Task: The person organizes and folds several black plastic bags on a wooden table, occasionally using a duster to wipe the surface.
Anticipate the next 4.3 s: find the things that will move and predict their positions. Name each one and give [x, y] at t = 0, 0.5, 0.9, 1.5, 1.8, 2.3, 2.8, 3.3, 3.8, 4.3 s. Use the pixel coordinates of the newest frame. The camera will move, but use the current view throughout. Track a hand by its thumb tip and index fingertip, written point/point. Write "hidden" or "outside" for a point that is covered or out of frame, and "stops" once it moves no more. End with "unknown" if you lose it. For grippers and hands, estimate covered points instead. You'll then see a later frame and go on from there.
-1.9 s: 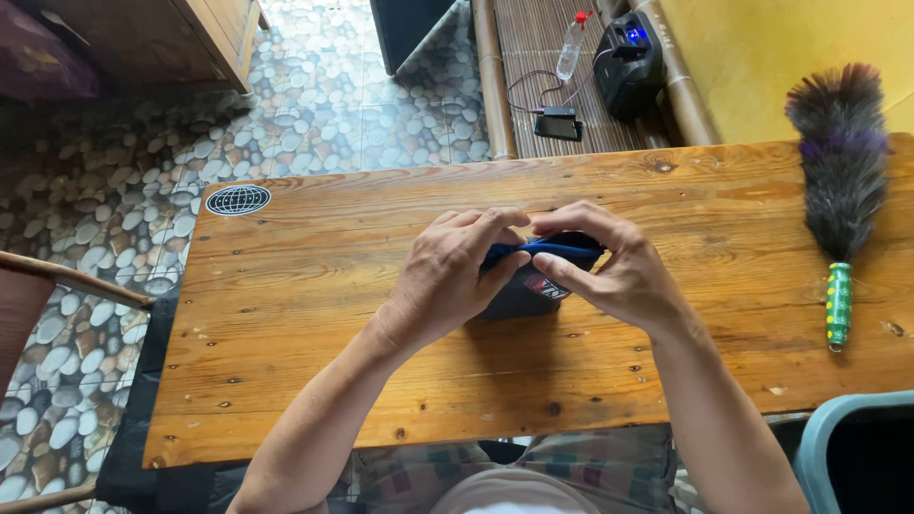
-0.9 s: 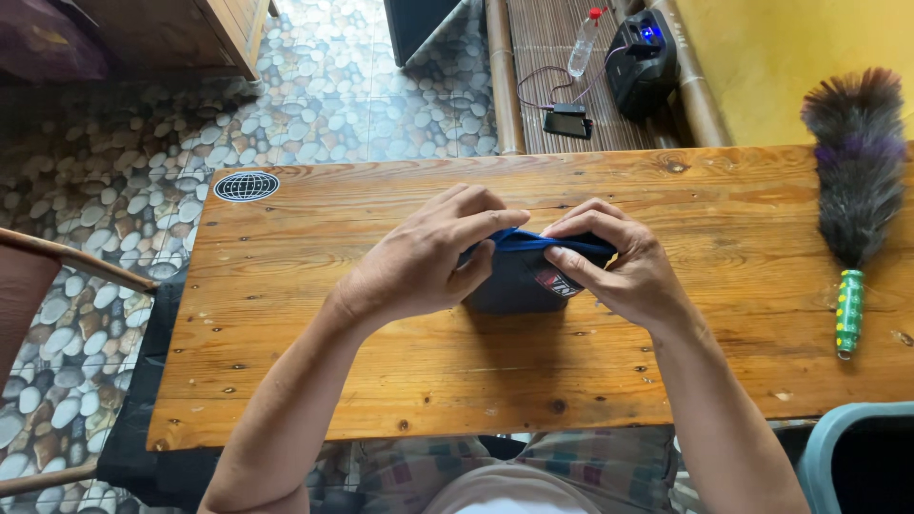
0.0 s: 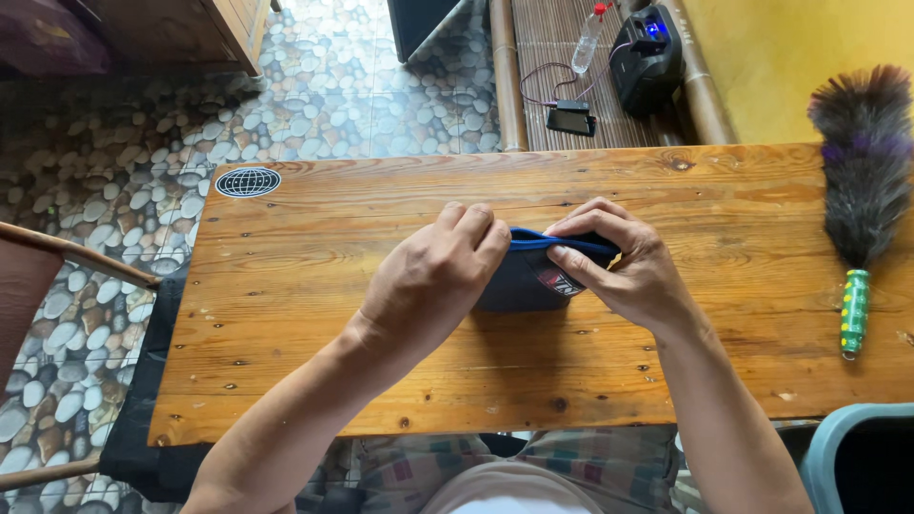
black zip pouch with blue trim: [534, 273] [536, 281] [550, 280] [546, 276] [548, 278] [548, 281] [547, 285] [547, 207] [518, 220] [524, 229]
left hand: [470, 242]/[490, 237] [524, 231]/[535, 232] [539, 228]/[552, 228] [537, 219]/[556, 223] [553, 223]/[560, 222] [568, 222]/[573, 226] [575, 229]/[599, 214] [493, 182]/[467, 145] [443, 178]/[455, 194] [486, 199]/[475, 197]
right hand: [552, 253]/[550, 236] [549, 259]/[549, 238] [550, 255]/[556, 231] [582, 262]/[588, 243] [583, 260]/[589, 236] [584, 259]/[602, 195] [580, 260]/[582, 226] [627, 191]/[627, 187] [575, 179]/[561, 200] [548, 200]/[558, 209]

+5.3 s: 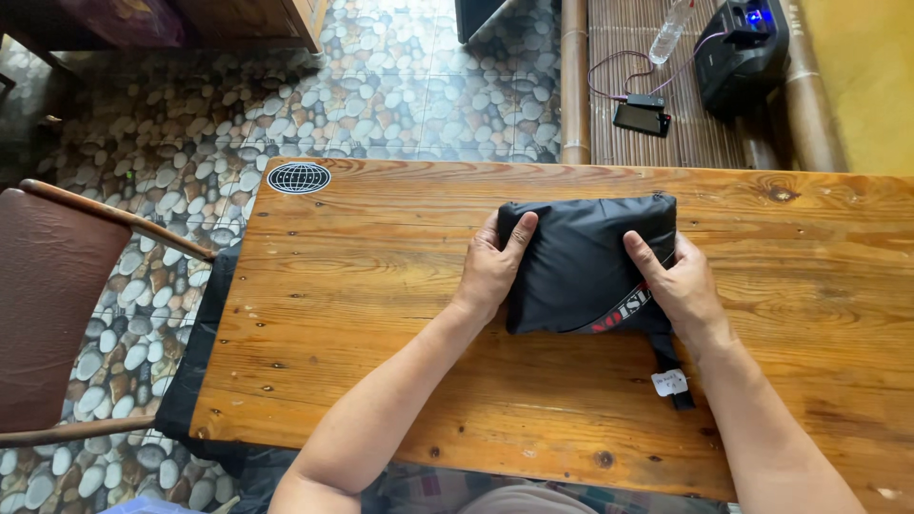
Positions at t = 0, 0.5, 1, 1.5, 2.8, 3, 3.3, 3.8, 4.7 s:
black zip pouch with blue trim: [587, 264] [578, 265] [574, 262] [575, 263] [868, 449] outside outside outside outside
left hand: [533, 212]/[529, 221] [570, 256]/[547, 203] [573, 261]/[542, 211] [569, 258]/[540, 208] [774, 389]/[765, 373] outside outside outside outside
right hand: [621, 231]/[632, 247] [577, 275]/[600, 214] [571, 275]/[591, 220] [580, 269]/[592, 220] outside outside outside outside outside

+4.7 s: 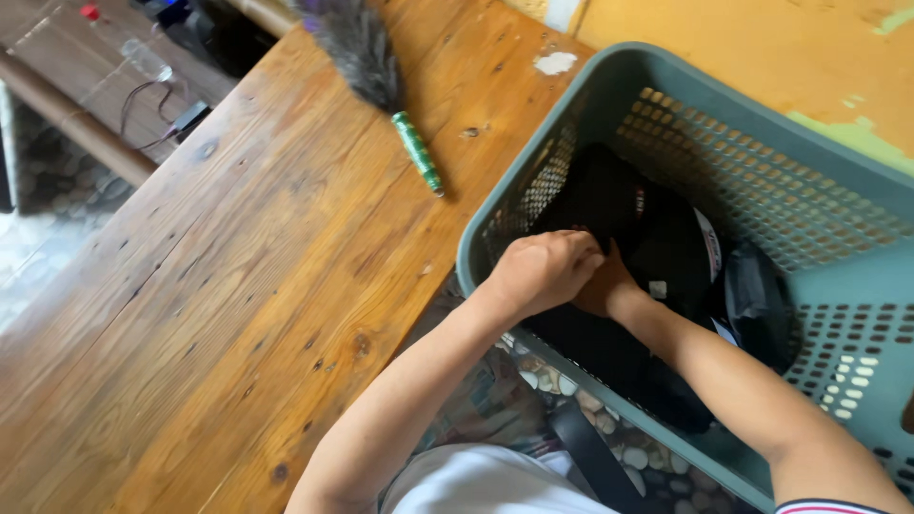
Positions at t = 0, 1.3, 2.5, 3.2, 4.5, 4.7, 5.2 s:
left hand: [599, 263]/[593, 252] outside outside outside outside outside outside
right hand: [561, 292]/[566, 252] [308, 276]/[299, 258] outside outside outside stops

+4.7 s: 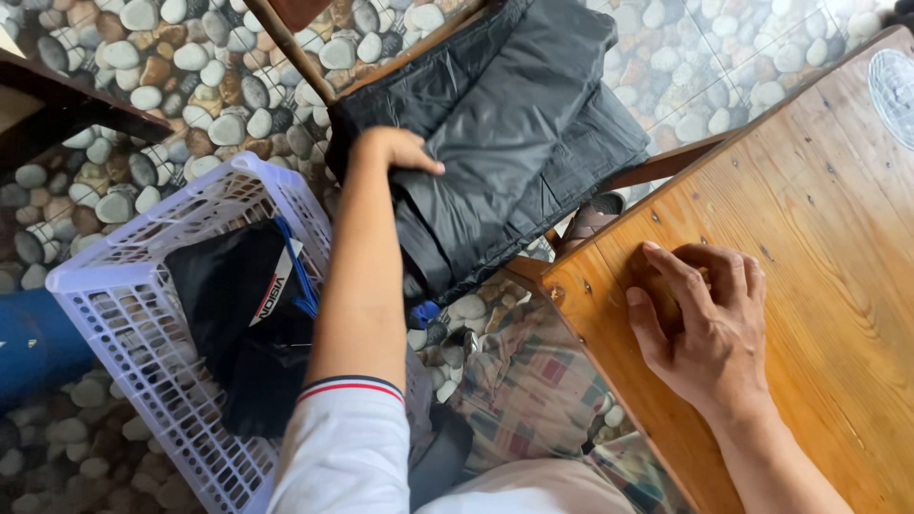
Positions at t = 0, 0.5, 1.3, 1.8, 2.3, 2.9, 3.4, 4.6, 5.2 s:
long folded black plastic sheet: [421, 89] [421, 89] [421, 89] [438, 81] [445, 75] [428, 63] [430, 46] hidden [664, 199]
folded black plastic sheet: [500, 136] [521, 137] [507, 126] [507, 126] [507, 126] [507, 126] [507, 126] [507, 126] hidden
left hand: [443, 171]/[423, 146] [438, 215]/[432, 204] [423, 195]/[422, 187] [396, 123]/[382, 113] [403, 120]/[364, 88] [383, 69]/[385, 54] [391, 21]/[399, 3] unknown
right hand: [639, 289]/[650, 251] [639, 285]/[651, 248] [636, 289]/[649, 250] [639, 295]/[654, 253] [637, 294]/[653, 247] [645, 298]/[662, 253] [648, 295]/[665, 252] [652, 288]/[714, 216] outside

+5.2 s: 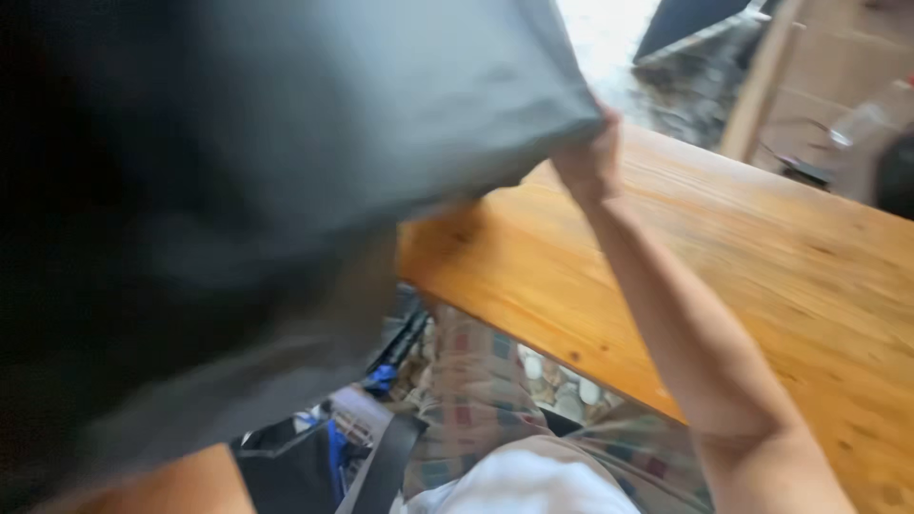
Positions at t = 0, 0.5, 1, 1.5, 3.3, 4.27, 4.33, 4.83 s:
long folded black plastic sheet: [286, 186] [678, 199] [678, 258] [729, 263] [749, 291] [735, 278] [746, 280] [746, 280]
right hand: [534, 100]/[551, 47] outside outside outside unknown

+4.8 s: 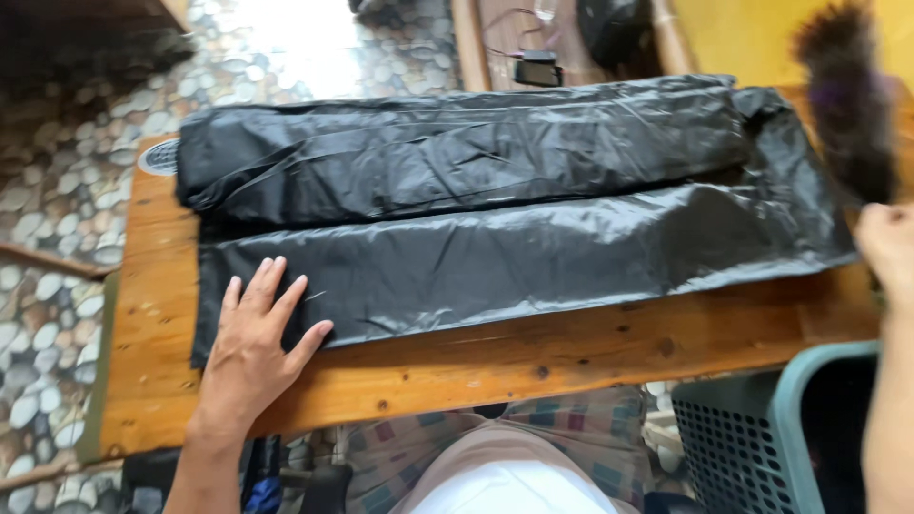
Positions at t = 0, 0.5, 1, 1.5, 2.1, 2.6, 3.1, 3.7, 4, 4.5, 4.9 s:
feather duster with green handle: [861, 150] [749, 189] [273, 339] [470, 270] [480, 297] [534, 280] [779, 252] [679, 226] [542, 249] [458, 275] [718, 236]
left hand: [326, 327]/[301, 280] [245, 317]/[219, 288] [220, 314]/[189, 280] [253, 311]/[225, 286] [328, 210]/[306, 171] [364, 171]/[348, 131] [370, 154]/[362, 139] [395, 338]/[367, 287] [372, 342]/[327, 287] [374, 337]/[338, 286] [373, 341]/[338, 289]
right hand: [880, 213]/[882, 212] [734, 206]/[724, 238] [415, 424]/[401, 360] [560, 416]/[562, 364] [577, 431]/[567, 373] [584, 431]/[572, 392] [723, 393]/[736, 364] [680, 390]/[702, 341] [554, 399]/[562, 337] [514, 425]/[506, 362] [693, 368]/[701, 331]

